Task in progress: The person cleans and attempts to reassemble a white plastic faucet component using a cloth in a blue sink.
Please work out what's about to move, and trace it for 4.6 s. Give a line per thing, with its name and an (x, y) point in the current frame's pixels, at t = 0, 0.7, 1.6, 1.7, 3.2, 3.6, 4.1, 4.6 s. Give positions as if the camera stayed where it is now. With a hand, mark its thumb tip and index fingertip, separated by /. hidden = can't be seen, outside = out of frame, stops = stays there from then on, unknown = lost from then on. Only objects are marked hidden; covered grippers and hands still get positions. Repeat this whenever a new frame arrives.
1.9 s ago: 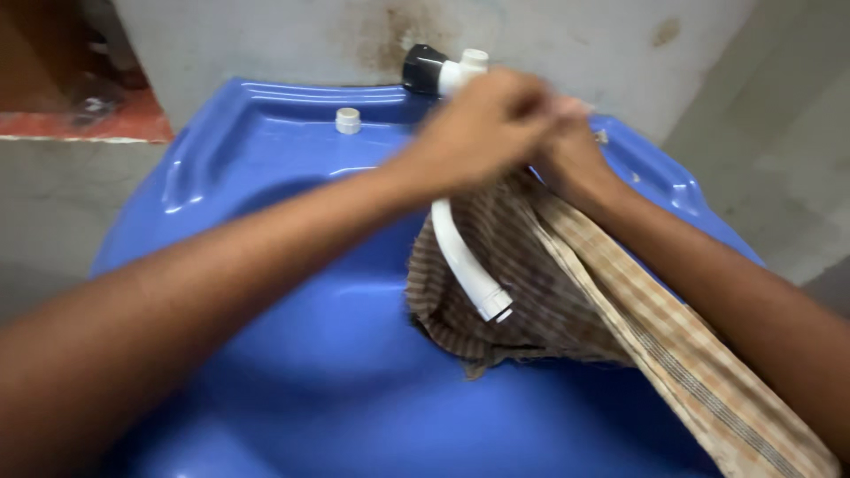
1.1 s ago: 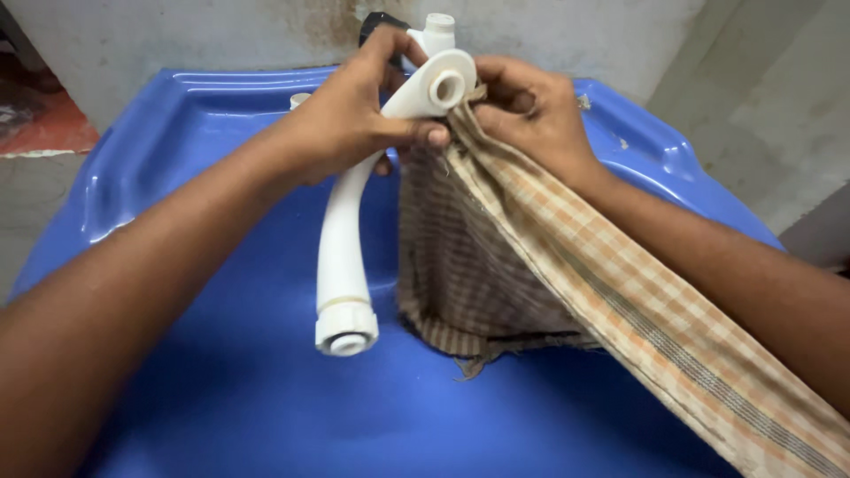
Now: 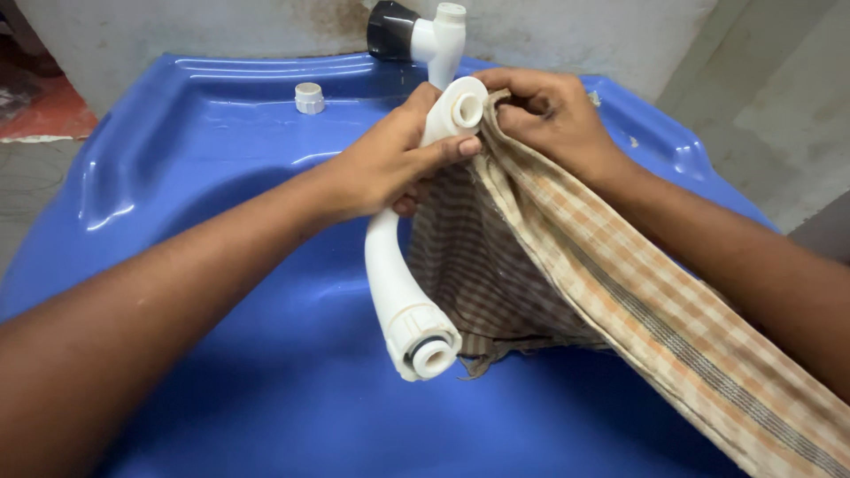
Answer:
white curved faucet spout: (382, 232) (384, 238) (392, 243) (381, 247) (337, 202) (354, 217) (353, 253) (361, 249)
brown checkered cloth: (571, 259) (565, 257) (585, 255) (582, 262) (564, 262) (551, 269) (552, 282) (552, 283)
left hand: (478, 140)/(455, 124) (478, 148)/(451, 124) (487, 163)/(458, 136) (484, 175)/(456, 132) (439, 127)/(401, 74) (438, 143)/(419, 102) (431, 172)/(423, 130) (430, 168)/(425, 121)
right hand: (494, 115)/(466, 87) (500, 110)/(476, 94) (503, 76)/(505, 100) (516, 89)/(491, 85) (466, 76)/(469, 37) (460, 133)/(463, 83) (464, 140)/(445, 128) (461, 137)/(440, 113)

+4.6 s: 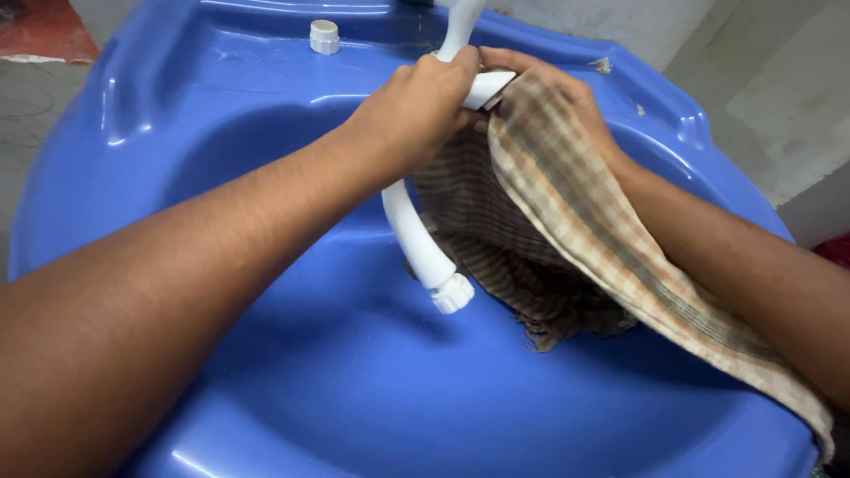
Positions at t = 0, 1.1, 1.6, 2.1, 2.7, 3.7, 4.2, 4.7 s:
white curved faucet spout: (394, 193) (385, 176) (398, 172) (429, 186) (413, 189) (406, 185) (413, 198) (437, 201)
brown checkered cloth: (578, 232) (584, 243) (578, 238) (593, 238) (589, 224) (585, 239) (589, 253) (597, 248)
left hand: (468, 118)/(469, 69) (492, 136)/(474, 100) (473, 141)/(469, 104) (487, 134)/(486, 109) (509, 140)/(497, 119) (481, 124)/(468, 97) (467, 127)/(469, 116) (480, 116)/(476, 100)
right hand: (509, 85)/(485, 62) (528, 91)/(496, 77) (497, 102)/(481, 64) (503, 105)/(505, 50) (540, 61)/(519, 69) (505, 110)/(491, 58) (496, 114)/(497, 63) (502, 95)/(493, 72)

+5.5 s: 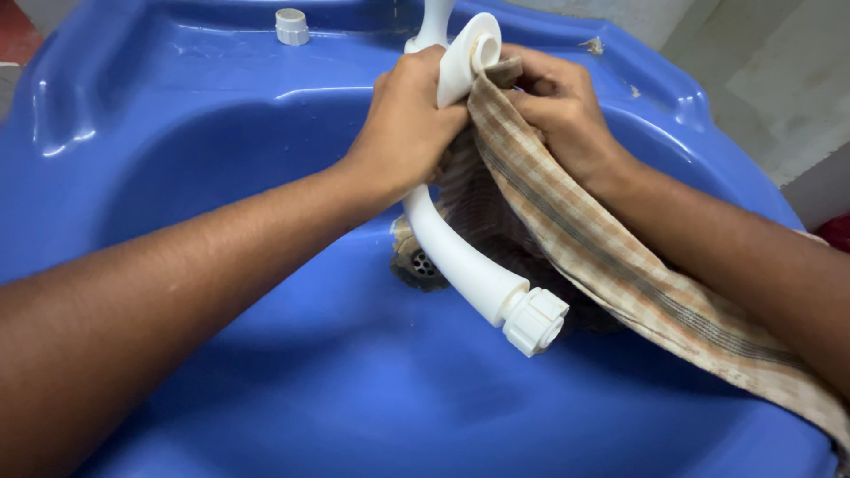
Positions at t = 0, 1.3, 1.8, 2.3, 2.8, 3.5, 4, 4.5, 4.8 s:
white curved faucet spout: (418, 199) (425, 209) (423, 198) (422, 184) (425, 191) (419, 185) (396, 182) (346, 193) (321, 184)
brown checkered cloth: (591, 246) (590, 249) (589, 248) (588, 233) (591, 224) (589, 220) (590, 210) (578, 255) (579, 256)
left hand: (458, 107)/(463, 89) (454, 104)/(453, 81) (462, 102)/(469, 76) (488, 86)/(497, 61) (497, 96)/(497, 79) (500, 83)/(499, 63) (495, 102)/(474, 85) (465, 158)/(451, 119) (455, 173)/(434, 152)
right hand: (500, 98)/(475, 65) (499, 83)/(470, 68) (505, 76)/(476, 58) (535, 44)/(509, 62) (547, 43)/(530, 77) (576, 33)/(529, 75) (492, 87)/(494, 16) (491, 97)/(462, 86) (501, 117)/(464, 92)

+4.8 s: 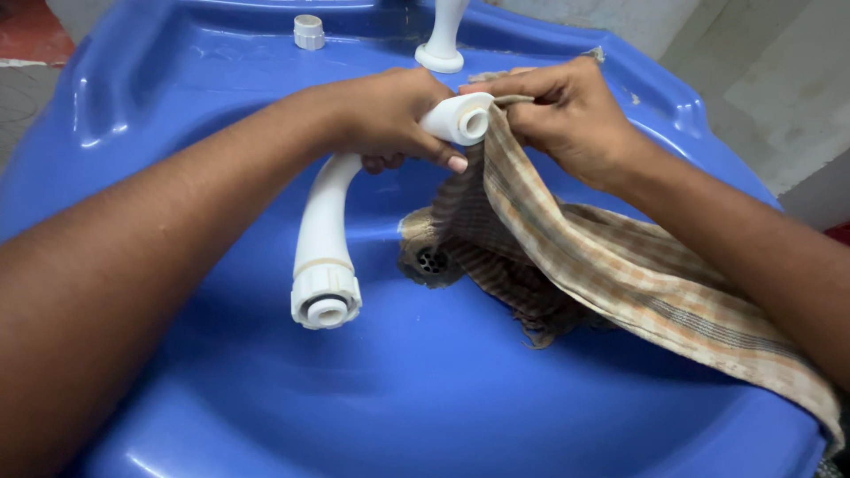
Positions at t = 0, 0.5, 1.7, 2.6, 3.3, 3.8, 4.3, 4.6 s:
white curved faucet spout: (332, 179) (331, 175) (367, 184) (387, 183) (389, 148) (348, 153) (349, 142) (369, 143)
brown checkered cloth: (578, 252) (575, 251) (585, 232) (602, 211) (584, 228) (591, 236) (585, 234) (574, 216)
left hand: (460, 170)/(440, 151) (461, 161)/(445, 136) (481, 144)/(466, 127) (507, 168)/(495, 135) (496, 124)/(479, 107) (492, 85)/(441, 115) (484, 39)/(450, 97) (482, 10)/(440, 66)
right hand: (505, 118)/(470, 94) (510, 109)/(471, 87) (497, 119)/(473, 37) (549, 2)/(533, 20) (512, 49)/(507, 9) (530, 25)/(496, 37) (513, 70)/(522, 52) (553, 6)/outside

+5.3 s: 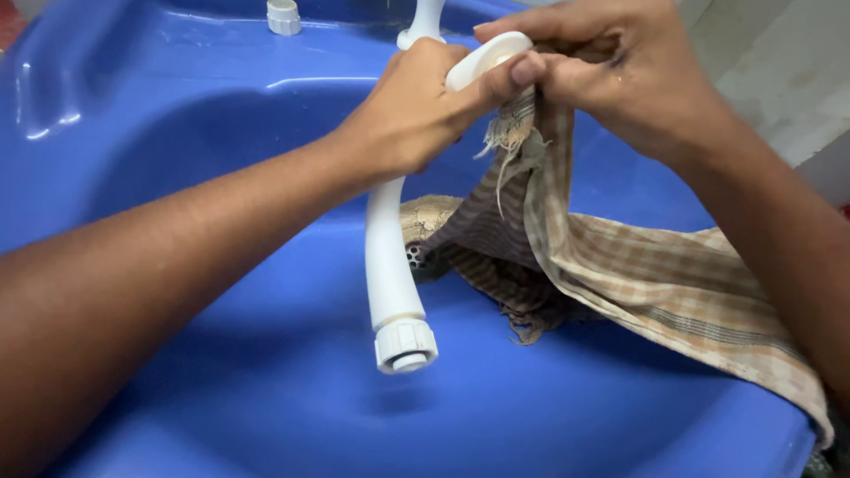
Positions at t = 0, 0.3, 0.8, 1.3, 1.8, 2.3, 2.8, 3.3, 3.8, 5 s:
white curved faucet spout: (385, 194) (383, 192) (369, 180) (367, 183) (361, 166) (374, 169) (364, 193) (346, 200) (368, 182) (380, 204)
brown checkered cloth: (578, 252) (578, 251) (576, 251) (580, 252) (579, 254) (583, 270) (611, 287) (602, 276) (605, 275) (608, 267)
left hand: (529, 78)/(468, 123) (527, 82)/(459, 128) (522, 86)/(456, 120) (525, 83)/(453, 121) (504, 47)/(459, 102) (523, 85)/(468, 104) (529, 186)/(482, 140) (513, 211)/(461, 149) (492, 173)/(470, 145) (470, 176)/(447, 169)
right hand: (529, 66)/(492, 33) (531, 67)/(503, 40) (524, 69)/(497, 30) (522, 51)/(506, 27) (511, 70)/(488, 20) (542, 122)/(517, 106) (516, 244)/(507, 222) (486, 200)/(477, 197) (513, 203)/(505, 191) (524, 144)/(490, 119)

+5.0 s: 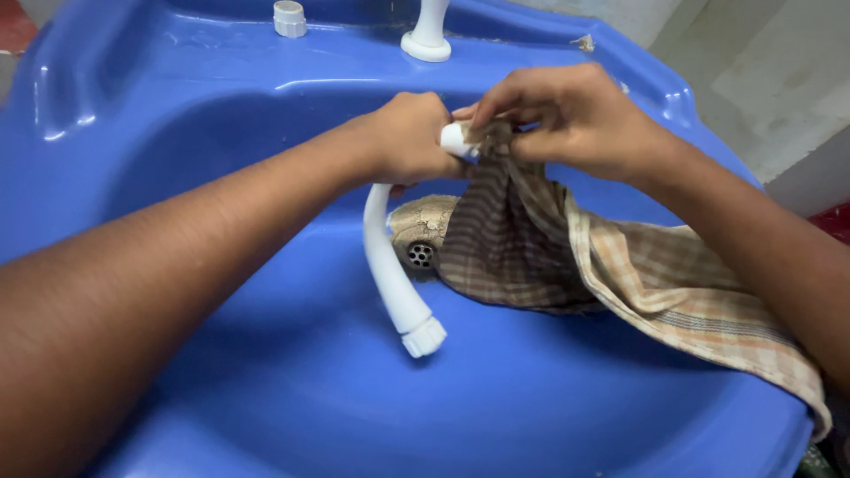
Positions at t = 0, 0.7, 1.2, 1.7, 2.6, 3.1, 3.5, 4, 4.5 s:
white curved faucet spout: (377, 206) (343, 217) (362, 214) (367, 207) (419, 196) (490, 180) (449, 150) (419, 120) (410, 136)
brown checkered cloth: (598, 259) (614, 269) (687, 300) (687, 311) (750, 283) (749, 169) (632, 185) (592, 194) (593, 175)
left hand: (464, 176)/(441, 171) (438, 195)/(435, 170) (453, 190)/(452, 169) (446, 187)/(450, 166) (482, 179)/(480, 144) (554, 162)/(514, 129) (520, 105)/(505, 110) (510, 39)/(494, 52) (503, 61)/(486, 69)
right hand: (515, 144)/(482, 121) (544, 147)/(515, 130) (708, 256)/(687, 236) (695, 267)/(680, 247) (785, 180)/(774, 149) outside (568, 19)/outside (558, 68)/(534, 36) outside/(528, 8)

